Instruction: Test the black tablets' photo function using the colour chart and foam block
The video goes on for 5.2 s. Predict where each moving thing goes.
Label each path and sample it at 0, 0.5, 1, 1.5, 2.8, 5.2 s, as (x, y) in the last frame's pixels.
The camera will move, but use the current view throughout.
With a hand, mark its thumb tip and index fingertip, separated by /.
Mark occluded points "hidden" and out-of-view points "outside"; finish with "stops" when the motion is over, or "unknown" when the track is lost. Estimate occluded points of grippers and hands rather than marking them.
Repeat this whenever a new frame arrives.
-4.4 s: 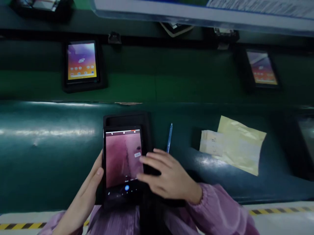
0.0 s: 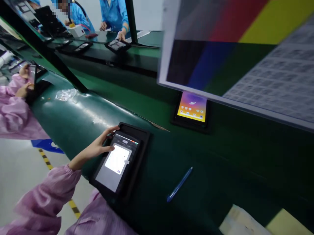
black tablet with tray: (116, 163) (109, 161) (122, 106) (181, 118) stops
black tablet with tray: hidden hidden (157, 186) (126, 154) (128, 157) hidden
black tablet with tray: (192, 107) (192, 107) (192, 107) (192, 107) (245, 136) (144, 174)
left hand: (115, 146)/(117, 127) (108, 186)/(102, 153) (134, 122)/(126, 100) (119, 120)/(119, 110) (119, 132)/(123, 125) unknown

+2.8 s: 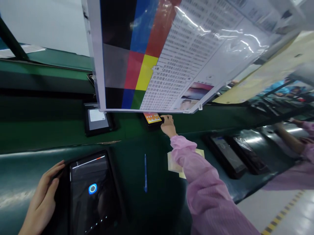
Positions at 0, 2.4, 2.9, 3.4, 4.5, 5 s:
black tablet with tray: (93, 193) hidden hidden (51, 219) (48, 225) (48, 225)
black tablet with tray: (153, 118) (122, 185) (118, 184) (117, 178) (118, 176) (169, 161)
right hand: (159, 122)/(161, 117) (118, 208)/(107, 202) (132, 192)/(131, 174) (124, 185)/(127, 166) (132, 164)/(131, 160) unknown

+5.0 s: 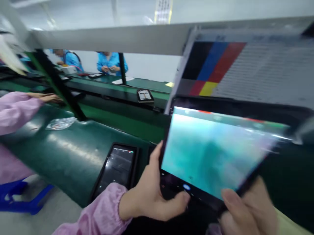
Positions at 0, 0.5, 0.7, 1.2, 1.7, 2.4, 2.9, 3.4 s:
black tablet with tray: (216, 155) (244, 161) (232, 167) (229, 169) (229, 168) (226, 165) (188, 169) (163, 183)
left hand: (186, 197)/(161, 141) (185, 197)/(163, 144) (180, 193)/(164, 149) (181, 194)/(167, 150) (181, 194)/(167, 151) (183, 201)/(161, 151) (149, 187)/(152, 159) (113, 148)/(115, 146)

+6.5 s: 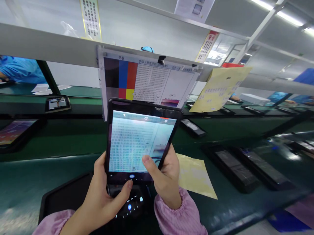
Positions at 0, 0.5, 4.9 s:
right hand: (144, 152)/(148, 133) (144, 152)/(148, 133) (175, 179)/(179, 167)

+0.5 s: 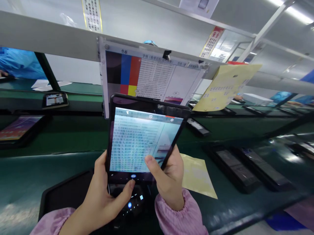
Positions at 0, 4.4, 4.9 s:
black tablet with tray: (143, 141) hidden (69, 212)
white foam block: hidden (176, 173) (154, 150)
right hand: (147, 151)/(152, 132) (176, 179)/(181, 166) (147, 156)/(152, 139)

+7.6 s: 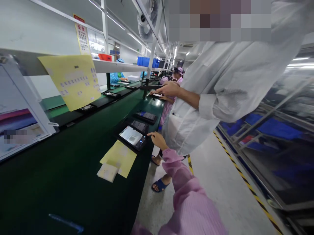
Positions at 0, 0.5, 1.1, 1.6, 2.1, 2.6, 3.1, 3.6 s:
black tablet with tray: (132, 136) (131, 136) (119, 135) stops
white foam block: (107, 172) (107, 172) (106, 164) outside outside outside outside outside
right hand: (147, 134)/(148, 133) (138, 139)/(139, 138) (103, 171)/(108, 158) outside outside outside outside outside

